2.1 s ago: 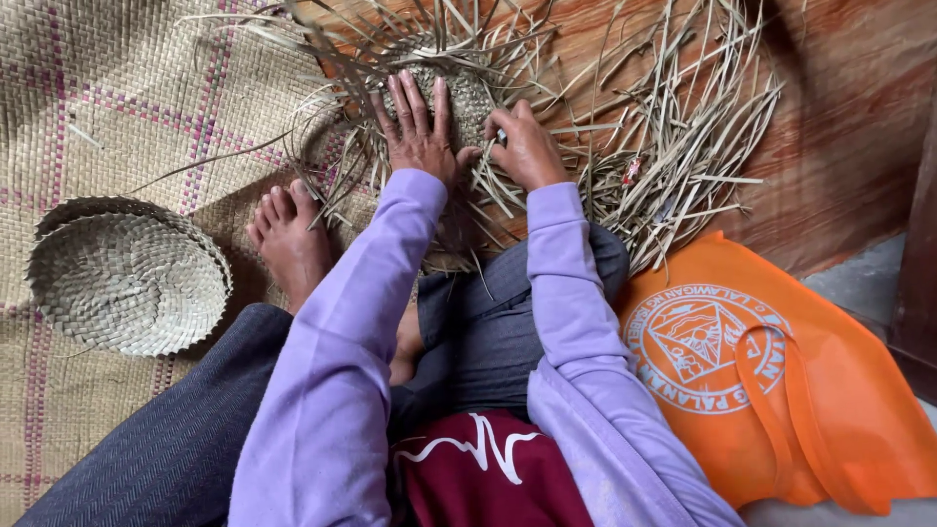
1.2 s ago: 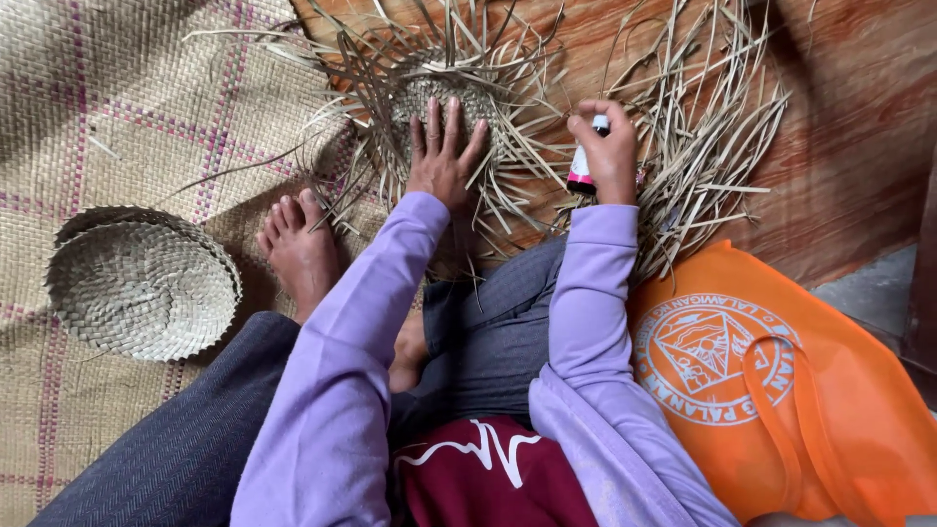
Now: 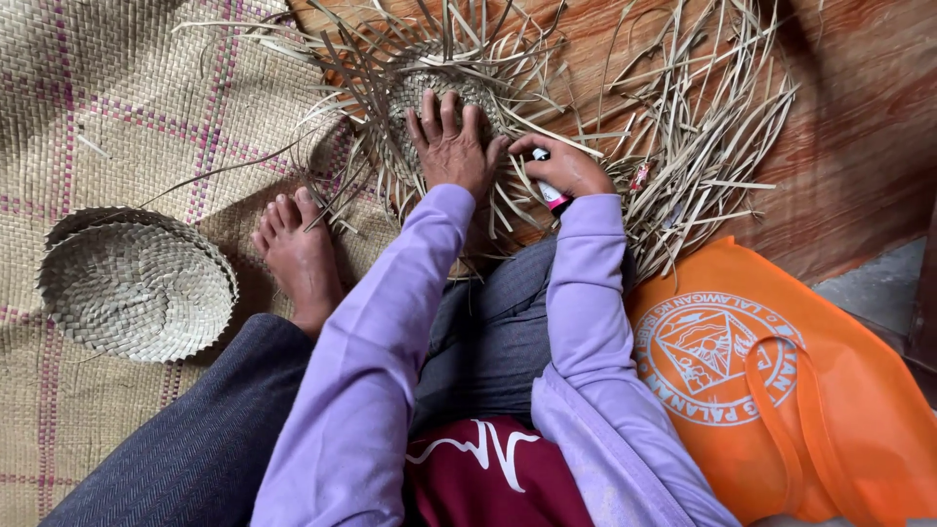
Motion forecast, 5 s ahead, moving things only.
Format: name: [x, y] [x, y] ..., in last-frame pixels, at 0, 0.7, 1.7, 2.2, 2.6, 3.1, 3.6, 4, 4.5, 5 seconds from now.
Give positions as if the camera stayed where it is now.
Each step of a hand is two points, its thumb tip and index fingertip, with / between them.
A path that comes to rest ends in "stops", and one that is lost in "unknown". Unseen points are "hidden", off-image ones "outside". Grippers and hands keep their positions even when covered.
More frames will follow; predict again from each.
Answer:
small dark bottle with pink and white label: [549, 184] [625, 139] [521, 156] [533, 143] [532, 137] [622, 191] [484, 123] [489, 86] [489, 91] [474, 111]
left hand: [504, 137]/[469, 109] [491, 130]/[470, 120] [469, 151]/[459, 138] [473, 158]/[465, 156] [491, 177]/[500, 138] [465, 191]/[521, 141] [479, 145]/[438, 93] [492, 149]/[439, 94] [495, 148]/[442, 94] [467, 137]/[432, 91]
right hand: [530, 173]/[515, 154] [652, 91]/[651, 79] [492, 111]/[488, 104] [511, 156]/[504, 133] [509, 142]/[512, 136] [679, 159]/[638, 134] [470, 81]/[476, 79] [492, 40]/[492, 42] [492, 47]/[493, 46] [471, 74]/[474, 71]

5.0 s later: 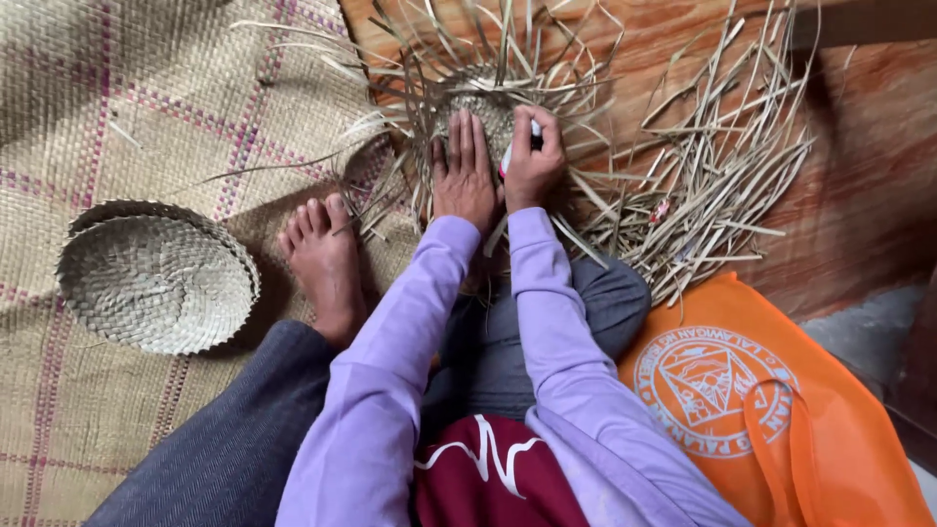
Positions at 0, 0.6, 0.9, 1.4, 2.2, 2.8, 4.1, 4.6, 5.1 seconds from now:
small dark bottle with pink and white label: [517, 151] [499, 121] [505, 161] [498, 157] [511, 147] [515, 171] [510, 142] [508, 171] [516, 178]
left hand: [499, 168]/[472, 120] [493, 167]/[474, 123] [484, 164]/[465, 121] [472, 166]/[466, 123] [515, 186]/[465, 128] [512, 195]/[466, 127] [514, 195]/[466, 125] [508, 198]/[465, 129] [510, 191]/[474, 125]
right hand: [519, 115]/[522, 112] [503, 80]/[504, 77] [510, 123]/[512, 119] [503, 117]/[505, 113] [514, 102]/[515, 97] [515, 132]/[519, 126] [517, 96]/[518, 92] [513, 129]/[514, 125] [527, 138]/[528, 134]

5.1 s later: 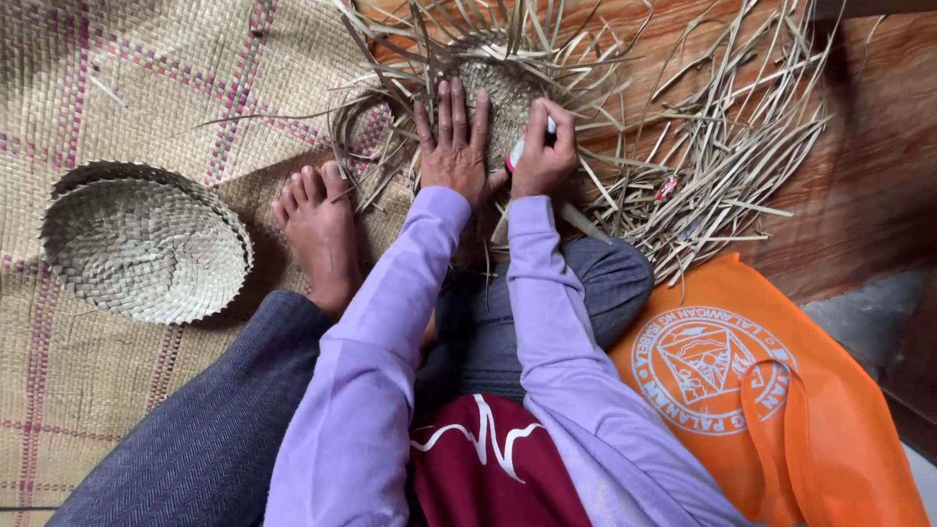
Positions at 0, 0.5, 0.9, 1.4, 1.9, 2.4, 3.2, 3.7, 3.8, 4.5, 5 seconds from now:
small dark bottle with pink and white label: [524, 149] [526, 135] [550, 146] [550, 127] [592, 121] [674, 187] [528, 137] [517, 133] [508, 95] [528, 90] [526, 139]
left hand: [516, 163]/[481, 91] [517, 171]/[481, 95] [518, 175]/[482, 94] [518, 173]/[482, 95] [500, 172]/[487, 82] [494, 100]/[519, 83] [511, 158]/[491, 100] [503, 149]/[485, 92] [493, 139]/[487, 92] [511, 153]/[484, 96] [513, 157]/[483, 95]
right hand: [537, 106]/[539, 102] [543, 94]/[546, 88] [571, 102]/[573, 100] [570, 82]/[575, 78] [623, 73]/[627, 66] [759, 168]/[744, 151] [541, 90]/[543, 87] [527, 91]/[531, 87] [516, 53]/[516, 47] [551, 34]/[545, 29] [532, 96]/[535, 92]

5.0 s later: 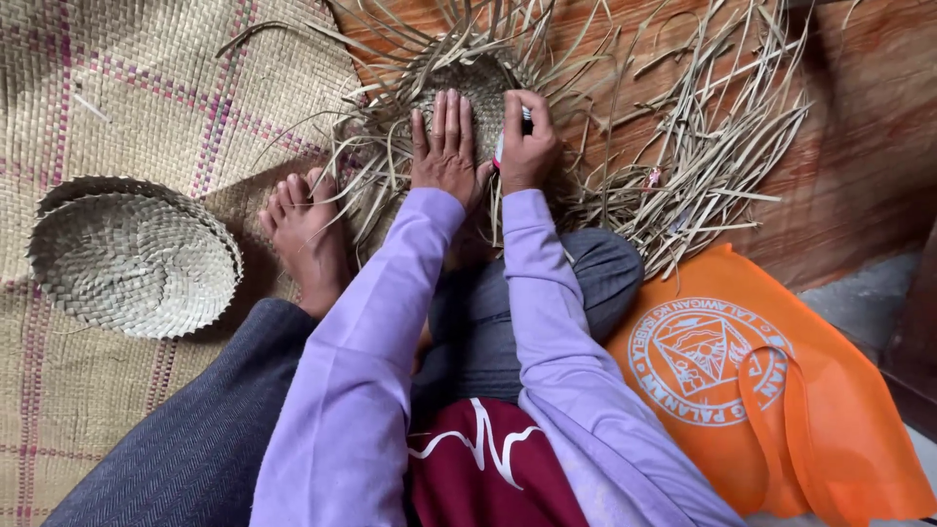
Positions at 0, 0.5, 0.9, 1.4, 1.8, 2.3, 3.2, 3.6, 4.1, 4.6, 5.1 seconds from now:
unfinished woven basket with loose strands: [468, 111] [469, 116] [467, 111] [469, 113] [464, 111] [463, 113] [455, 113] [450, 107] [444, 105] [464, 96] [456, 83]
small dark bottle with pink and white label: [505, 143] [522, 135] [518, 118] [521, 120] [508, 95] [486, 142] [475, 107] [512, 128] [512, 135] [502, 122] [482, 99]
left hand: [496, 161]/[461, 101] [498, 162]/[461, 104] [500, 163]/[462, 102] [498, 160]/[460, 103] [502, 160]/[461, 102] [468, 156]/[452, 101] [489, 163]/[447, 101] [456, 147]/[433, 91] [443, 144]/[426, 92] [489, 156]/[438, 84] [490, 150]/[441, 80]
right hand: [509, 100]/[511, 96] [542, 90]/[543, 85] [537, 75]/[541, 67] [546, 77]/[548, 68] [521, 42]/[521, 34] [488, 101]/[487, 99] [480, 55]/[481, 51] [489, 121]/[498, 110] [492, 96]/[493, 92] [506, 79]/[506, 73] [495, 50]/[493, 48]

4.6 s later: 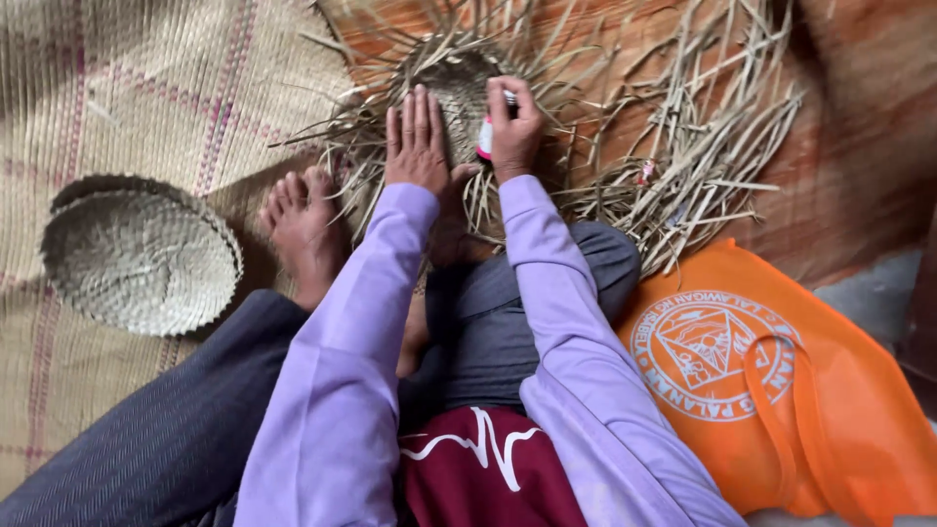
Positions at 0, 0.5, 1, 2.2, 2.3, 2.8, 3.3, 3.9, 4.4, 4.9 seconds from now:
small dark bottle with pink and white label: [490, 132] [468, 110] [455, 92] [465, 91] [482, 94] [525, 139] [536, 171] [498, 128] [467, 116] [464, 100]
left hand: [481, 166]/[428, 98] [482, 160]/[430, 93] [480, 151]/[434, 95] [478, 166]/[430, 98] [479, 167]/[430, 96] [458, 172]/[445, 78] [444, 129]/[461, 74] [479, 161]/[454, 85] [478, 163]/[444, 82] [482, 166]/[445, 82]
right hand: [492, 89]/[492, 83] [478, 61]/[477, 59] [461, 40]/[461, 36] [469, 36]/[470, 31] [485, 31]/[487, 30] [502, 139]/[503, 109] [513, 155]/[528, 137] [488, 72]/[491, 71] [467, 71]/[469, 72] [466, 50]/[467, 50]

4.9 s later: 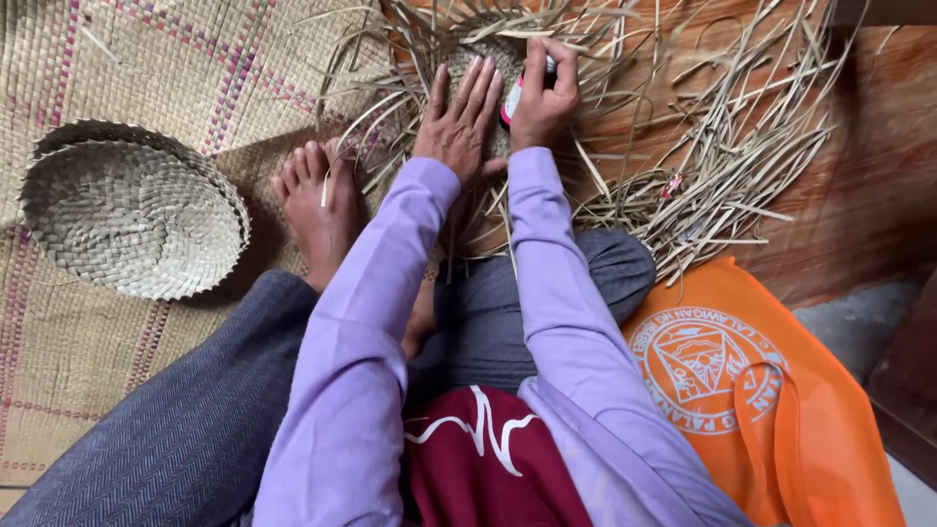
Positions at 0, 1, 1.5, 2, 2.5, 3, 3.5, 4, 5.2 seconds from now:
unfinished woven basket with loose strands: [489, 85] [492, 77] [480, 77] [472, 44] [472, 44] [472, 44] [472, 44] [472, 44] [439, 38]
small dark bottle with pink and white label: [520, 97] [567, 122] [554, 180] [604, 134] [630, 116] [640, 120] [610, 162] hidden hidden
left hand: [517, 164]/[498, 71] [514, 137]/[482, 70] [507, 141]/[476, 72] [383, 161]/[356, 151] [314, 118]/[271, 98] [322, 115]/[262, 96] [297, 121]/[271, 99] [289, 125]/[266, 96] [511, 42]/[481, 65]
right hand: [534, 45]/[534, 44] [602, 69]/[595, 66] [535, 118]/[534, 113] [660, 75]/[633, 75] [690, 72]/[663, 57] [704, 88]/[684, 66] [607, 127]/[610, 76] [461, 131]/[451, 89] [440, 130]/[439, 113]

